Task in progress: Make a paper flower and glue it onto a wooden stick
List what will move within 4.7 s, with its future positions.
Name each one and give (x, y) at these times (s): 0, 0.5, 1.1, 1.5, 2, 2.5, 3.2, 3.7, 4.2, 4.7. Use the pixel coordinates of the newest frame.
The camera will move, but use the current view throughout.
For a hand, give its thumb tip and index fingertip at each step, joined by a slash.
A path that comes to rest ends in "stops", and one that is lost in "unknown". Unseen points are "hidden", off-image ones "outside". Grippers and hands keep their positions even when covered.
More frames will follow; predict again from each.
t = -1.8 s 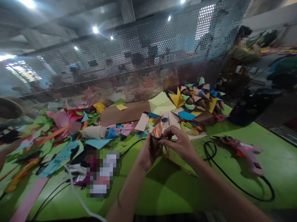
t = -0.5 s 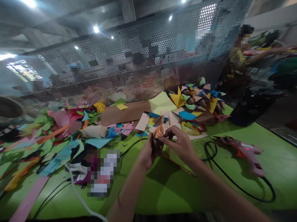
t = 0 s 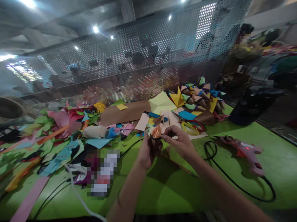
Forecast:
left hand: (148, 130)/(159, 138) (155, 134)/(160, 135) (154, 133)/(161, 137) (153, 132)/(161, 138) (153, 132)/(162, 138) (151, 131)/(159, 140) (150, 131)/(160, 140) (153, 132)/(160, 142) (153, 131)/(161, 143) (149, 130)/(162, 141)

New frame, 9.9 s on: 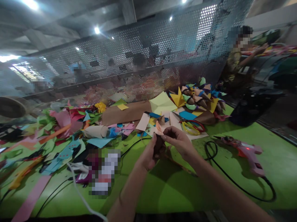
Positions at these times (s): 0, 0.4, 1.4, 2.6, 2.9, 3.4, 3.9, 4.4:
brown and peach paper flower cone: (159, 136) (159, 136) (159, 136) (148, 130) (149, 129) stops
left hand: (157, 133)/(163, 143) (157, 133)/(163, 142) (157, 133)/(163, 142) (157, 137)/(155, 135) (159, 140)/(156, 133) (159, 141)/(155, 132) (160, 138)/(157, 136) (160, 138)/(157, 134)
right hand: (161, 136)/(165, 135) (161, 136)/(165, 135) (162, 135)/(167, 135) (156, 150)/(154, 143) (156, 150)/(153, 142) (156, 149)/(152, 139) (157, 148)/(156, 141) (157, 148)/(156, 143)

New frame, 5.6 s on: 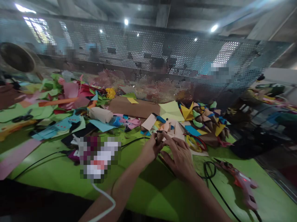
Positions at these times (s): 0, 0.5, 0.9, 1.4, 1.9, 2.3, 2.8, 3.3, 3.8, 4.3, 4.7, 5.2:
right hand: (162, 150)/(162, 147) (161, 150)/(162, 146) (161, 151)/(162, 148) (163, 150)/(162, 145) (162, 150)/(162, 145) (162, 150)/(162, 143) (162, 150)/(162, 143) (162, 149)/(162, 139) (162, 149)/(162, 142) (162, 149)/(162, 142) (162, 150)/(163, 133) (161, 152)/(161, 145)

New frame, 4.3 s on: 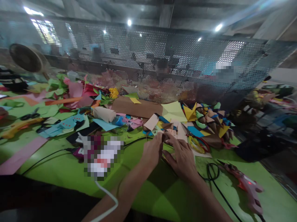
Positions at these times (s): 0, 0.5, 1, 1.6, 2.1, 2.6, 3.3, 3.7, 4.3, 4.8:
brown and peach paper flower cone: (166, 135) (165, 133) (164, 132) (164, 131) (165, 131) stops
right hand: (164, 149)/(165, 142) (165, 150)/(165, 133) (163, 152)/(163, 145) (164, 151)/(165, 144) stops

